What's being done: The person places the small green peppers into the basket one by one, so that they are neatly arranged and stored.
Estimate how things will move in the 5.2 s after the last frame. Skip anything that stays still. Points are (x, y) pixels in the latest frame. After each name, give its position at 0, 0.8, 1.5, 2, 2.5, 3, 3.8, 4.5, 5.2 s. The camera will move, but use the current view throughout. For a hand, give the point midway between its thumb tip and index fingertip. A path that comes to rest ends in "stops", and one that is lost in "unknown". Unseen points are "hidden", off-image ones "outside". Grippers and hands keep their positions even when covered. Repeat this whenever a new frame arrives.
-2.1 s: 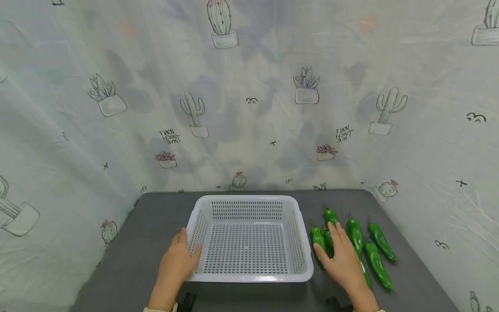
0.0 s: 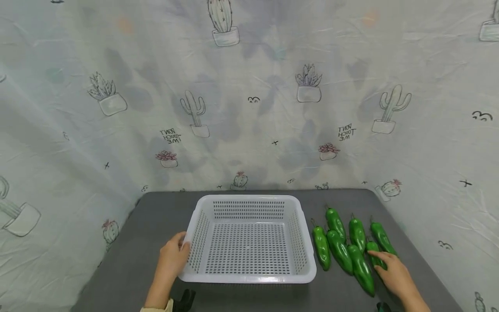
green pepper: (377, 259) (377, 258) (375, 250) (345, 224) (303, 214) (270, 214) (229, 225) (219, 234) (217, 239)
right hand: (370, 262) (366, 261) (366, 251) (336, 226) (294, 212) (259, 214) (217, 229) (208, 238) (206, 244)

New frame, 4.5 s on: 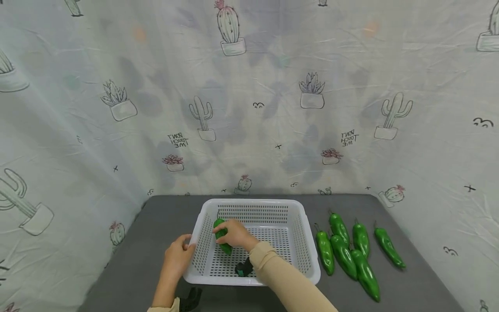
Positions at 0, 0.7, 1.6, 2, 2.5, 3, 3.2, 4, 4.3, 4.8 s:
green pepper: (222, 236) (220, 241) stops
right hand: (211, 240) (209, 246) (209, 251) (208, 249) (225, 224) (253, 209) (269, 203) (335, 206) (349, 210) (361, 233)

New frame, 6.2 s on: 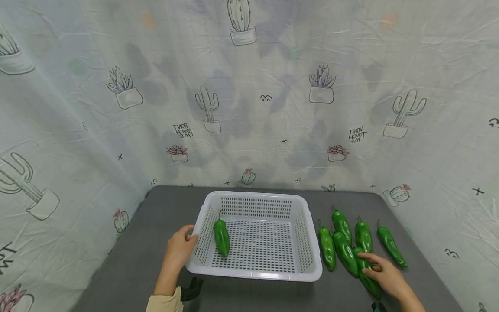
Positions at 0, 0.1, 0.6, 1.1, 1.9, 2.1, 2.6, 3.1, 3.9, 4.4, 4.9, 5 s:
green pepper: (367, 273) (367, 273) (367, 273) (367, 272) (367, 266) (365, 260) (357, 249) (344, 238) (315, 220) (297, 217) (282, 222) (276, 222)
right hand: (359, 264) (359, 264) (357, 265) (358, 265) (360, 257) (358, 253) (350, 242) (338, 230) (311, 214) (292, 211) (274, 216) (268, 217)

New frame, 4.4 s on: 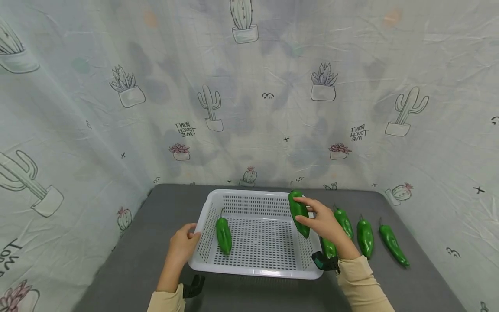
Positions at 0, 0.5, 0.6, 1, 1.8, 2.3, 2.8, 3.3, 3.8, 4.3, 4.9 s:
green pepper: (299, 213) (283, 218) (277, 219) (263, 218) (246, 226) (240, 232) (238, 235) (237, 237) stops
right hand: (293, 209) (276, 213) (270, 215) (255, 215) (236, 222) (230, 229) (228, 233) (228, 236) (226, 237) (228, 229) (236, 223)

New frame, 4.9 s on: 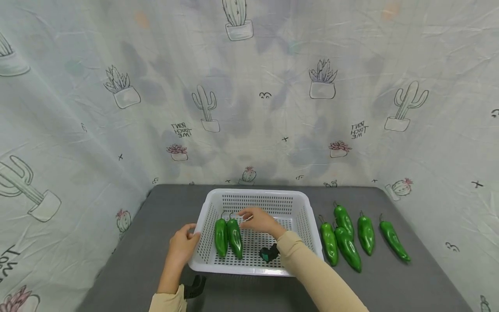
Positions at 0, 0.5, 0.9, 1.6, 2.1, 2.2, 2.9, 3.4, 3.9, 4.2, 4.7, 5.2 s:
slender green pepper: (394, 240) (394, 240) (394, 240) (394, 240) (394, 240) (394, 240) (394, 240) (394, 241) (393, 242) (391, 241) (389, 240) (383, 230)
right hand: (236, 223) (256, 209) (276, 198) (324, 193) (356, 202) (362, 205) (390, 224) (389, 231) (385, 235) (384, 234) (382, 231) (376, 219)

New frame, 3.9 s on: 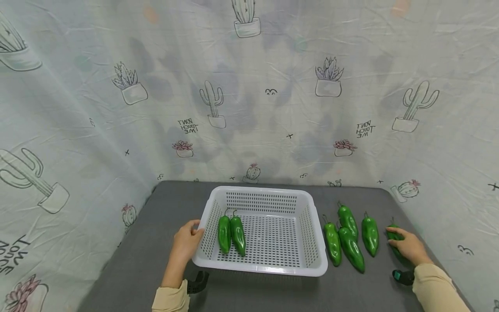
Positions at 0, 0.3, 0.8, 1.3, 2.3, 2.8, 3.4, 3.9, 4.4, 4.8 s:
slender green pepper: (398, 244) (396, 242) (393, 242) (388, 231) (354, 209) (340, 207) (324, 206) (313, 205) (300, 204) (287, 206)
right hand: (389, 236) (388, 235) (386, 233) (381, 220) (344, 203) (330, 200) (315, 199) (302, 198) (290, 198) (276, 199)

